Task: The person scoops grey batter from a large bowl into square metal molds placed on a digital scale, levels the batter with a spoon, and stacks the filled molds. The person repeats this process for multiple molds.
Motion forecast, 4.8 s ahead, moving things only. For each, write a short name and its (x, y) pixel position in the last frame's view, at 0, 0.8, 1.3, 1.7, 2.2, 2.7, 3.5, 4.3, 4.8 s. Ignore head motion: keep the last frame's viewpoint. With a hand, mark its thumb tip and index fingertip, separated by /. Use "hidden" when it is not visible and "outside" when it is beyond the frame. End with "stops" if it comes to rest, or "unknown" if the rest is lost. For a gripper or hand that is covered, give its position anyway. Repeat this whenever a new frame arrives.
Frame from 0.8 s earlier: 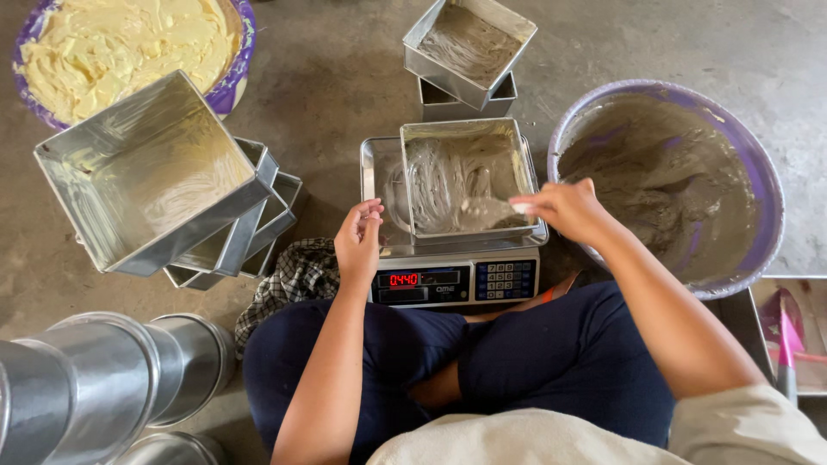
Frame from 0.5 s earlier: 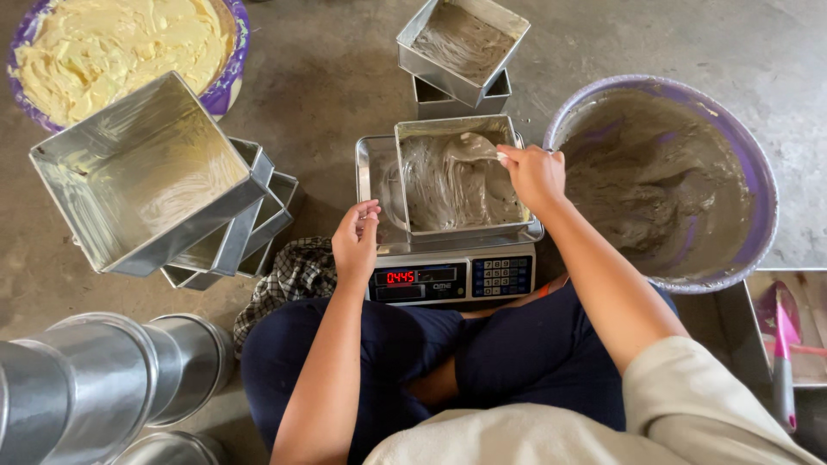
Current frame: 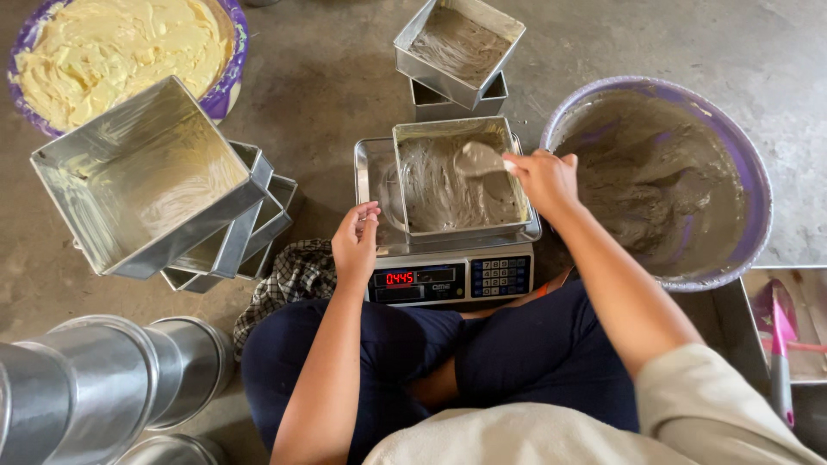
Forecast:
batter-coated spoon: (488, 161) (496, 158) (548, 206) (521, 172) (503, 186) (513, 158) (507, 79) (514, 7) (485, 23)
square metal mold with grey batter: (459, 180) (459, 180) (459, 180) (459, 180) (459, 180) (458, 179) (458, 124) (473, 22) (479, 23)
left hand: (374, 217)/(375, 203) (372, 216)/(372, 203) (374, 218)/(375, 204) (372, 219)/(374, 209) (373, 223)/(374, 213) (391, 210)/(390, 204) (405, 166)/(402, 164) (442, 54)/(434, 61) (430, 54)/(418, 55)
right hand: (515, 171)/(507, 163) (513, 167)/(513, 158) (542, 210)/(544, 212) (555, 180)/(555, 173) (528, 201)/(528, 186) (541, 184)/(544, 168) (539, 110)/(533, 105) (529, 42)/(525, 39) (506, 62)/(501, 59)

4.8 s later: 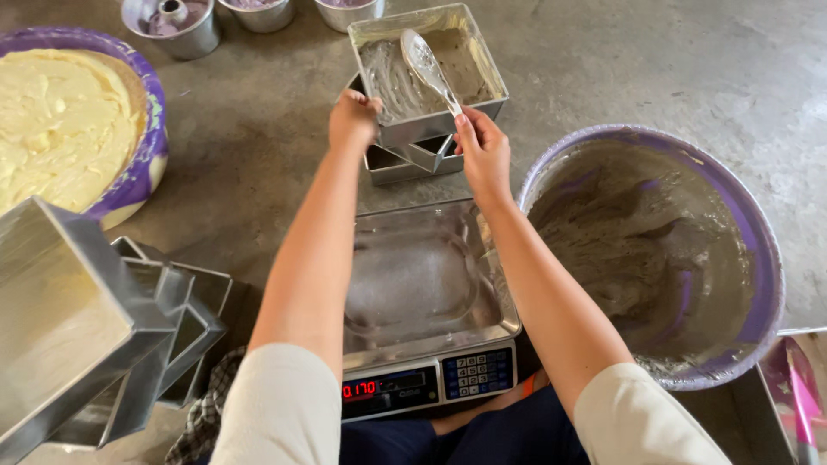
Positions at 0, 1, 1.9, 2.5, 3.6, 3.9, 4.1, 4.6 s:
batter-coated spoon: (432, 74) (84, 199) (495, 208) (505, 220) (468, 272) (459, 279) (467, 294) (438, 297)
square metal mold with grey batter: (426, 71) (426, 91) stops
greased square metal mold: (45, 323) (34, 284) (404, 256) (425, 261) (426, 294) stops
left hand: (378, 102)/(364, 103) (11, 380)/(6, 383) (356, 303)/(340, 291) (443, 369)/(448, 352) (476, 378)/(486, 369) (422, 393)/(420, 372) (376, 386)/(381, 368) (443, 339)/(447, 320)
right hand: (461, 117)/(456, 111) (140, 244)/(173, 250) (503, 261)/(489, 253) (520, 273)/(527, 255) (491, 312)/(506, 286) (478, 325)/(494, 322) (483, 334)/(498, 329) (447, 361)/(460, 338)

